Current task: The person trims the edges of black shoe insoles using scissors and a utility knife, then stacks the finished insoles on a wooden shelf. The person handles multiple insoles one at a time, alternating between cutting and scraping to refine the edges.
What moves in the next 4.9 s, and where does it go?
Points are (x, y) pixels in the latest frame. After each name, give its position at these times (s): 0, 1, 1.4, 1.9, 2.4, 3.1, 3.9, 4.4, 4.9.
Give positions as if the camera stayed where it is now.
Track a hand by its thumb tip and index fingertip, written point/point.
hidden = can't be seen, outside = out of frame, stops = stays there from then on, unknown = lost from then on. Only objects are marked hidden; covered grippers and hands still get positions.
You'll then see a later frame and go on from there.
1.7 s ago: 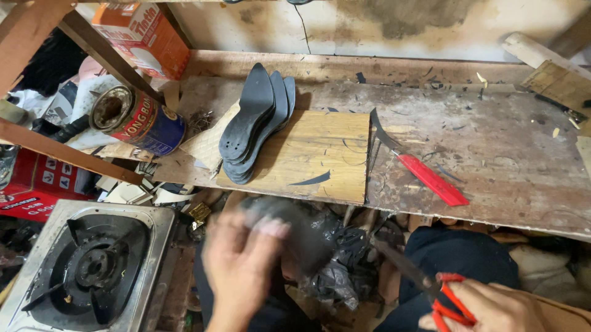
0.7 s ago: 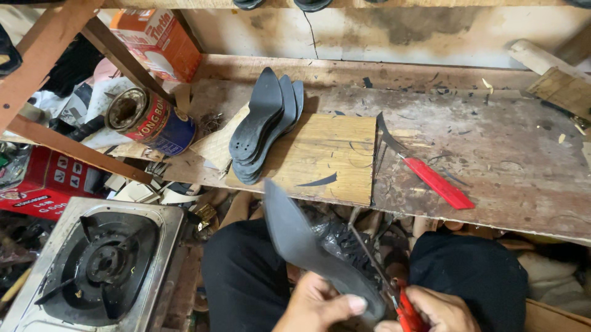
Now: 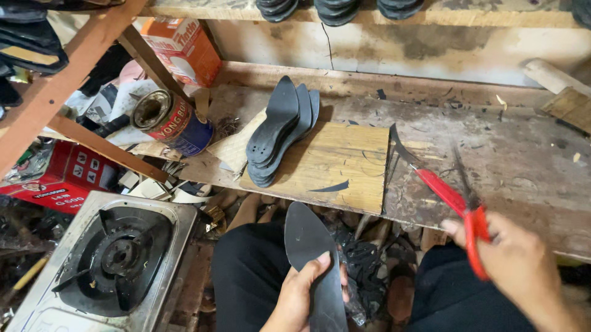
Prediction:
red-handled scissors: (473, 210) (466, 161) stops
black insole: (316, 267) (274, 122) (275, 131) (274, 132) (281, 133) hidden hidden hidden hidden
stack of black insoles: (280, 132) (280, 132) (280, 132) (285, 130) (283, 135) (317, 135) (354, 137) outside outside
left hand: (324, 257)/(336, 259) (282, 121)/(257, 106) (293, 134)/(264, 122) (279, 145)/(259, 117) (286, 143)/(259, 143) (310, 166)/(282, 124) (351, 165)/(323, 147) outside outside
right hand: (452, 232)/(470, 231) (464, 179)/(479, 174) (460, 184)/(477, 176) (458, 184)/(473, 174) (459, 186)/(474, 175) (457, 185)/(470, 172) (453, 183)/(468, 175) (447, 178)/(462, 170) (449, 181)/(463, 169)

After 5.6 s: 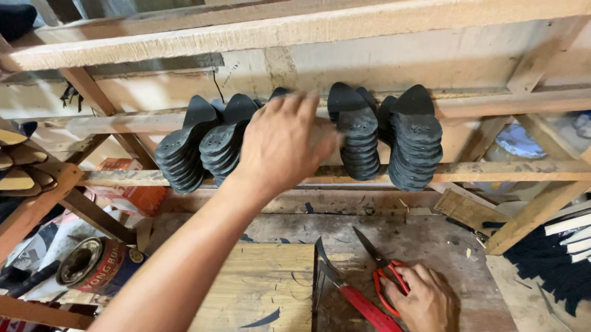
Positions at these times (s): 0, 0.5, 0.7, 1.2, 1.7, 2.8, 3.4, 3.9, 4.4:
red utility knife: (364, 306) (364, 306) (364, 306) (364, 306) (364, 306) (364, 306) (364, 306) (360, 304) (374, 300)
stack of black insoles: (280, 96) (289, 128) (288, 127) (280, 162) (264, 265) (267, 283) (250, 281) stops
black insole: hidden hidden hidden hidden hidden (269, 264) (225, 306) outside outside
left hand: (334, 145)/(309, 108) (281, 169)/(289, 152) (285, 162)/(293, 143) (276, 235)/(286, 202) (270, 328)/(275, 298) (285, 284)/(262, 247) (187, 301)/(232, 265) (247, 315)/(317, 317) outside
right hand: (386, 280)/(398, 270) (388, 280)/(402, 270) (388, 279)/(402, 269) (397, 289)/(391, 275) (401, 282)/(410, 268) (403, 278)/(415, 269) (405, 276)/(420, 269) (363, 326)/(363, 281) (390, 330)/(396, 318)

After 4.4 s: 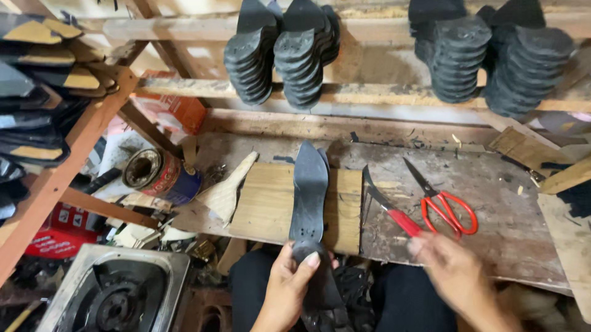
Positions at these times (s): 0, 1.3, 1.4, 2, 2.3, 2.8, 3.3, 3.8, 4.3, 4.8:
red-handled scissors: (436, 197) (384, 274) (384, 276) (395, 294) (398, 297) (386, 295) (403, 295) (379, 298) (376, 309) (391, 290)
black insole: (319, 281) (333, 277) (332, 278) (338, 285) (338, 288) (326, 292) (303, 285) (252, 240) (261, 253) (258, 258)
left hand: (313, 257)/(316, 246) (341, 268)/(338, 249) (341, 269)/(338, 250) (343, 283)/(341, 255) (343, 286)/(339, 256) (333, 275)/(333, 249) (300, 260)/(298, 245) (298, 269)/(291, 246) (312, 287)/(303, 261) (274, 270)/(262, 232)
right hand: (417, 253)/(423, 244) (402, 303)/(401, 265) (402, 305)/(402, 267) (412, 323)/(414, 290) (414, 324)/(415, 290) (402, 319)/(401, 285) (415, 314)/(417, 291) (384, 318)/(387, 294) (389, 322)/(388, 301) (385, 302)/(400, 289)

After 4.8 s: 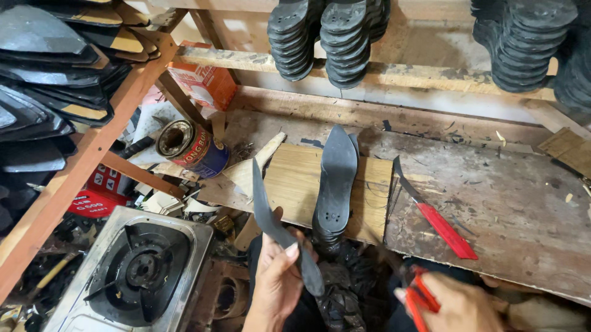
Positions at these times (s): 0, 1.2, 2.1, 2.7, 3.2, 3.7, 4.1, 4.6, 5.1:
red-handled scissors: (409, 284) (473, 202) stops
red utility knife: (441, 227) (435, 208) (466, 216) (430, 227) (422, 230) (426, 241) (385, 282) (405, 291) (433, 242)
black insole: (282, 235) (282, 242) (279, 257) (297, 167) (300, 174) stops
black insole: hidden hidden hidden (335, 177) (336, 175) (335, 260) (344, 292) (355, 297) (348, 296)
left hand: (294, 250)/(284, 213) (312, 237)/(320, 221) (307, 255)/(315, 251) (295, 177)/(285, 170) (348, 222)/(326, 192) (270, 223)/(286, 207) (347, 285)/(357, 270) (363, 304)/(371, 284) (328, 271)/(362, 263)
right hand: (402, 295)/(418, 285) (426, 217)/(424, 194) (448, 237)/(441, 210) (425, 237)/(423, 216) (415, 234)/(414, 216) (417, 244)/(414, 222) (387, 297)/(378, 270) (400, 304)/(390, 277) (428, 249)/(425, 225)

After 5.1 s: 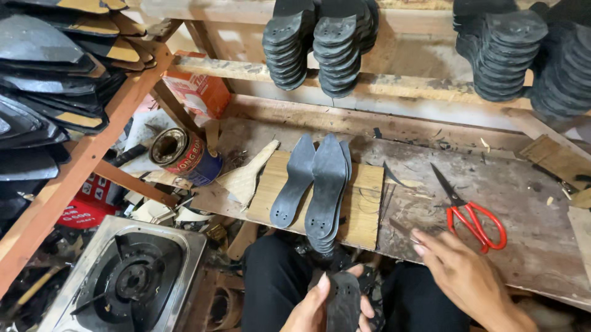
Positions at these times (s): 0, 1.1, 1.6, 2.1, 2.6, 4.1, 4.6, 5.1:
red-handled scissors: (462, 207) (471, 198) (396, 270) (393, 278) (404, 286) (384, 300) (384, 299) (384, 306)
red utility knife: (425, 245) (430, 235) stops
black insole: (343, 302) (336, 254) (340, 259) (343, 266) (345, 271) (280, 240) (287, 243) (293, 248)
left hand: (322, 277)/(356, 269) (341, 262)/(339, 236) (350, 267)/(346, 240) (352, 274)/(348, 245) (352, 278)/(346, 246) (322, 273)/(308, 237) (325, 279)/(313, 243) (327, 286)/(320, 252)
right hand: (420, 253)/(416, 230) (481, 216)/(480, 199) (406, 294)/(412, 265) (408, 305)/(408, 269) (415, 311)/(420, 286) (393, 325)/(394, 291) (390, 331)/(395, 295) (392, 331)/(393, 305)

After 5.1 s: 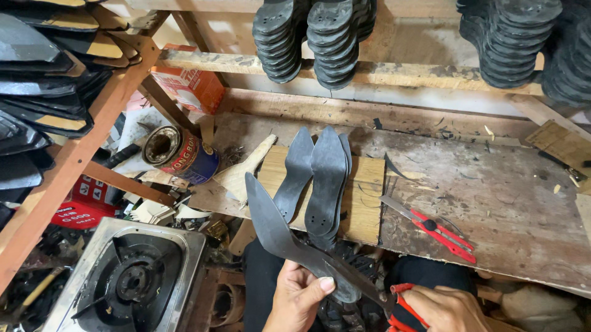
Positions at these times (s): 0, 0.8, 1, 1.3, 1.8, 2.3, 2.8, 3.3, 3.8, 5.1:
red-handled scissors: (388, 301) (388, 301) (383, 295) (384, 290) (378, 292) (384, 294) (391, 285) (398, 268) (476, 181) (448, 187)
black insole: (294, 244) (295, 243) (297, 244) (279, 243) (276, 245) (280, 245) (295, 234) (300, 220) (285, 168) (277, 171)
black insole: (326, 181) (326, 181) (326, 181) (326, 181) (326, 181) (326, 181) (326, 181) (326, 181) (326, 181) (328, 193)
left hand: (330, 282)/(322, 248) (328, 280)/(320, 248) (330, 281)/(322, 247) (313, 262)/(304, 238) (316, 261)/(305, 237) (318, 261)/(305, 236) (305, 255)/(302, 231) (306, 253)/(312, 239) (290, 193)/(278, 172) (314, 219)/(314, 198)
right hand: (397, 325)/(397, 298) (391, 324)/(396, 298) (387, 327)/(394, 295) (381, 319)/(391, 283) (376, 323)/(392, 283) (385, 323)/(396, 287) (390, 317)/(403, 294) (392, 295)/(407, 274) (464, 191)/(477, 200) (445, 205)/(460, 199)

